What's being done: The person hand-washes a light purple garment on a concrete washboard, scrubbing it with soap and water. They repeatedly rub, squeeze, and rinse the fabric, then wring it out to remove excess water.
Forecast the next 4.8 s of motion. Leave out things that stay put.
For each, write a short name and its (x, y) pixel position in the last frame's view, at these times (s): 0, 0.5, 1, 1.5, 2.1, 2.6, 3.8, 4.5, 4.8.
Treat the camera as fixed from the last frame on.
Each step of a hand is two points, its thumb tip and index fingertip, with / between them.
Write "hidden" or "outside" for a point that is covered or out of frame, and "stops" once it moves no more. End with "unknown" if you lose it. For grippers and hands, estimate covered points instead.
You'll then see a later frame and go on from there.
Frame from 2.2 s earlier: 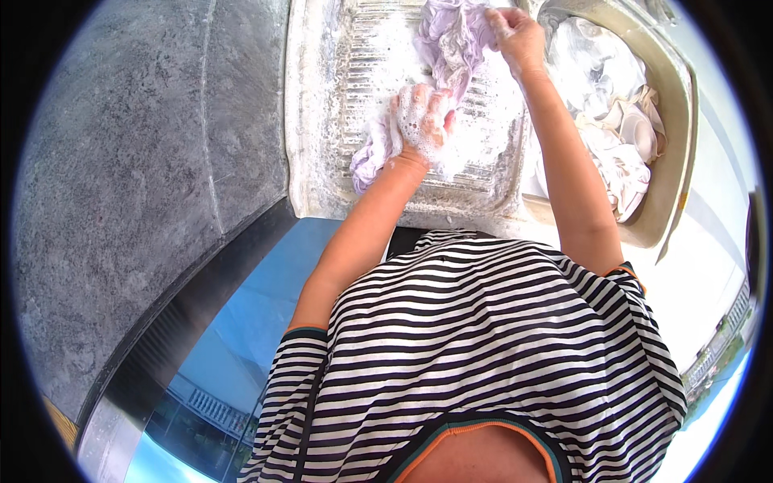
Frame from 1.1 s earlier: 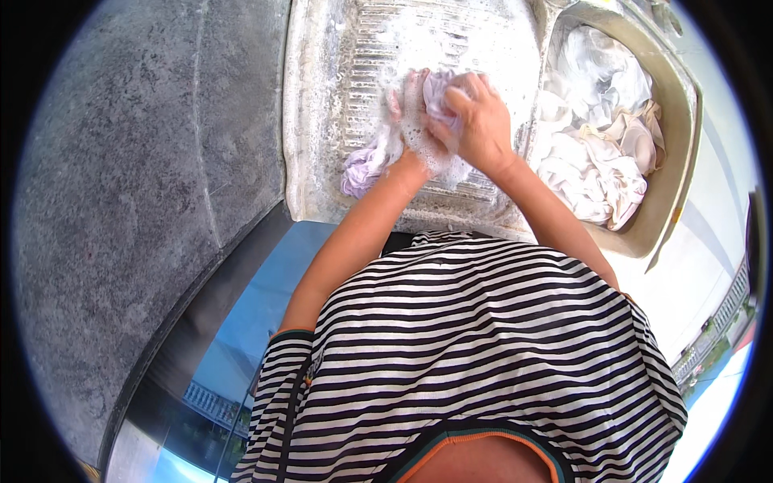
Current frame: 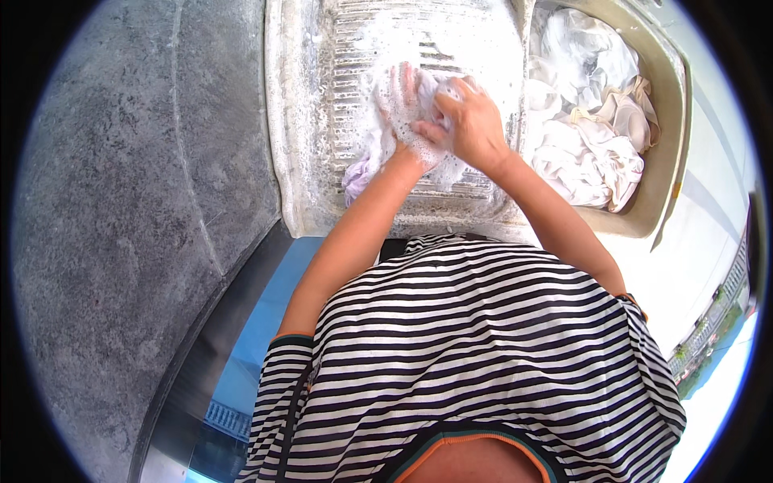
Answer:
light purple garment: (430, 109) (427, 99) (438, 67) (397, 77) (378, 57) (355, 101) (439, 109) (436, 90) (427, 135)
left hand: (461, 116)/(429, 71) (459, 118)/(434, 71) (444, 101)/(417, 71) (310, 104)/(326, 89) (363, 97)/(317, 43) (344, 68)/(333, 48) (464, 136)/(424, 90) (469, 148)/(417, 80) (457, 155)/(411, 95)
right hand: (414, 111)/(434, 96) (405, 73)/(427, 66) outside (524, 29)/(526, 28) outside (404, 89)/(397, 52) (404, 66)/(411, 44) (412, 12)/outside (421, 131)/(423, 104)

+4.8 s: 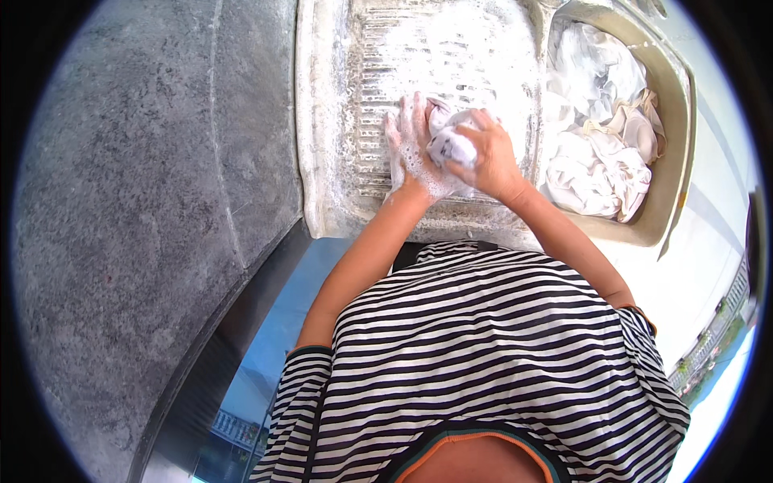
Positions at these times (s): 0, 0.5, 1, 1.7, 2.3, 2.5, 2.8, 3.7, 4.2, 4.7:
light purple garment: (449, 142) (444, 127) (447, 114) (454, 148) (457, 132) (460, 97) (468, 149) (471, 94) (475, 86) (464, 81)
left hand: (477, 162)/(434, 103) (477, 159)/(443, 100) (478, 157)/(436, 97) (486, 156)/(454, 94) (489, 156)/(452, 90) (482, 154)/(440, 88) (482, 152)/(460, 93) outside (514, 186)/(517, 150) (449, 158)/(455, 129)
right hand: (444, 138)/(446, 112) (428, 119)/(431, 89) (415, 84)/(428, 63) (446, 133)/(446, 119) (436, 93)/(442, 69) (423, 20)/(433, 20) (450, 139)/(453, 116) (516, 162)/(514, 135) (556, 126)/(550, 117) (553, 89)/(544, 89)

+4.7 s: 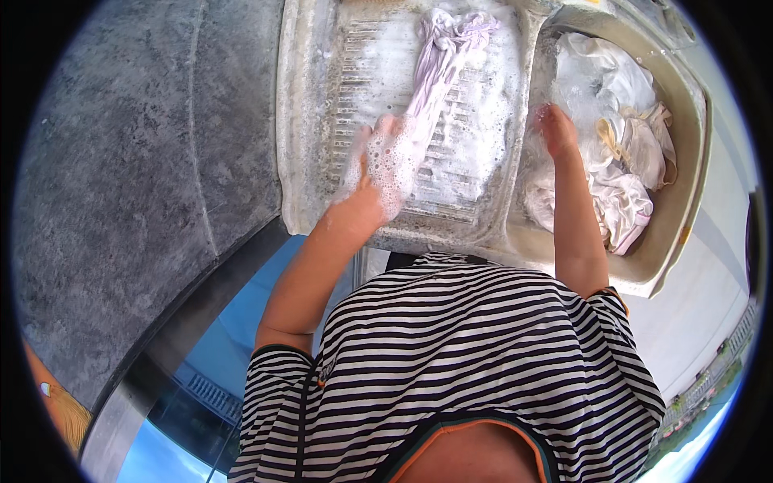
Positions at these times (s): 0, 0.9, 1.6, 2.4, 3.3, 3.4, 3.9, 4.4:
light purple garment: (428, 97) hidden (413, 101) (416, 118) (425, 121) (428, 120) (433, 131) (430, 129)
right hand: (549, 102)/(541, 102) (555, 109)/(544, 102) (468, 16)/(466, 8) outside (463, 6)/(476, 12) (440, 23)/(459, 16) (421, 53)/(424, 49) (424, 69)/(428, 63)

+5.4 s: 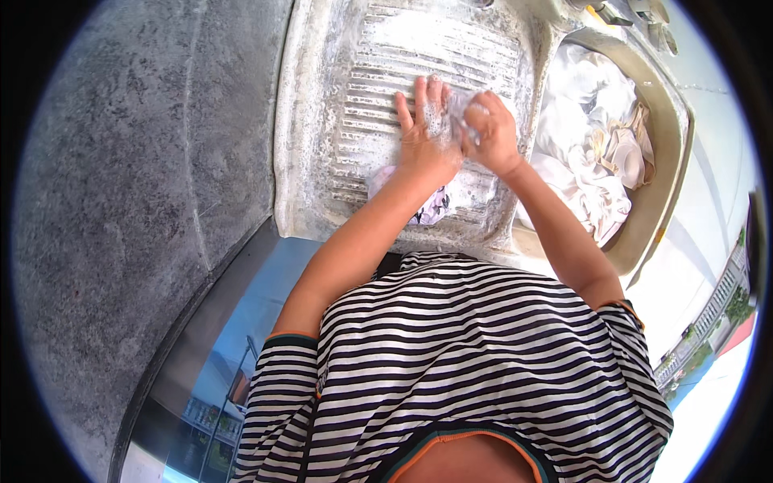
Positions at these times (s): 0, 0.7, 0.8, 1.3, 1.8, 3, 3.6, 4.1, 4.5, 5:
light purple garment: (447, 145) (455, 123) (456, 116) (457, 118) (458, 114) (468, 104) (463, 104) (452, 127) (447, 151) (448, 144)
left hand: (467, 129)/(447, 88) (474, 125)/(445, 86) (472, 124)/(444, 85) (472, 125)/(445, 85) (471, 119)/(444, 79) (467, 120)/(447, 77) (471, 118)/(446, 76) (473, 122)/(444, 79) (472, 119)/(443, 76) (473, 117)/(446, 72)
right hand: (451, 113)/(457, 109) (443, 28)/(449, 23) (436, 23)/(438, 22) (446, 5)/(451, 4) (513, 63)/(514, 57) (564, 3)/(574, 5) outside (448, 70)/(455, 60) (445, 118)/(452, 106) (446, 98)/(460, 94)

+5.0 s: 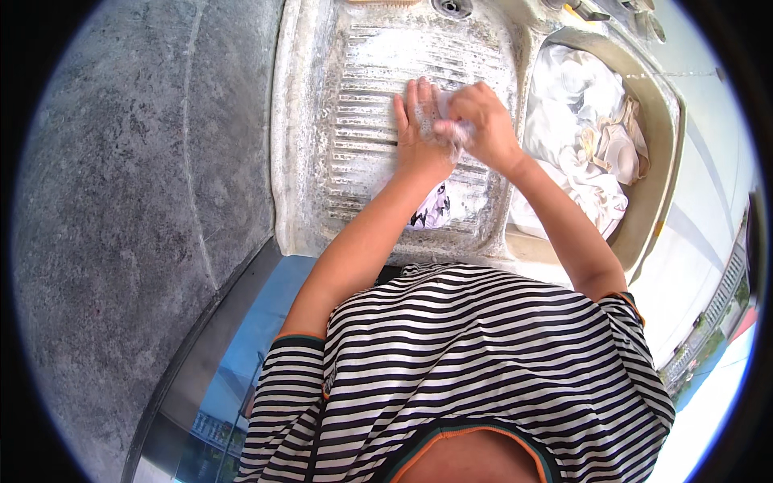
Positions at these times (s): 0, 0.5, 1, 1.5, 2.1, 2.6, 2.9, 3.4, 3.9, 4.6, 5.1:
light purple garment: (440, 157) (397, 105) (368, 120) (373, 105) (379, 114) (379, 103) (373, 93) (381, 104) (399, 77) (388, 80) (390, 101)
left hand: (464, 129)/(436, 86) (372, 124)/(375, 99) (448, 92)/(447, 70) (451, 98)/(457, 69) (452, 122)/(464, 99) (443, 110)/(455, 87) (449, 83)/(456, 46) (454, 104)/(455, 68) (444, 52)/(446, 23) (456, 47)/(450, 35) (470, 89)/(460, 64)
right hand: (436, 113)/(449, 107) (497, 14)/(491, 13) (453, 83)/(461, 81) (458, 59)/(471, 60) (452, 101)/(464, 102) (457, 77)/(466, 83) (451, 51)/(462, 57) (444, 71)/(452, 77) (562, 164)/(561, 154) (548, 137)/(538, 132) (542, 120)/(529, 111)

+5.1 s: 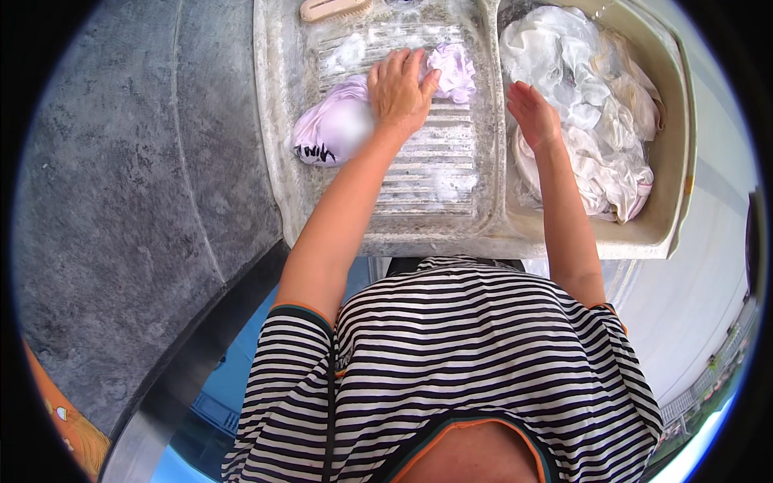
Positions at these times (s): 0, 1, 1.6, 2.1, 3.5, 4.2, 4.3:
light purple garment: (365, 103) (418, 82) (413, 102) (405, 65) (408, 91) (403, 93) (404, 122)
left hand: (436, 72)/(422, 52) (399, 86)/(407, 65) (401, 91)/(395, 81) (382, 40)/(379, 39) (395, 60)/(391, 66) (386, 65)/(385, 72) (396, 105)/(394, 112)
right hand: (531, 87)/(519, 82) (523, 97)/(513, 97) (404, 80)/(412, 71) (392, 35)/(400, 27) (399, 57)/(408, 62) (392, 60)/(398, 63) (398, 105)/(406, 105)

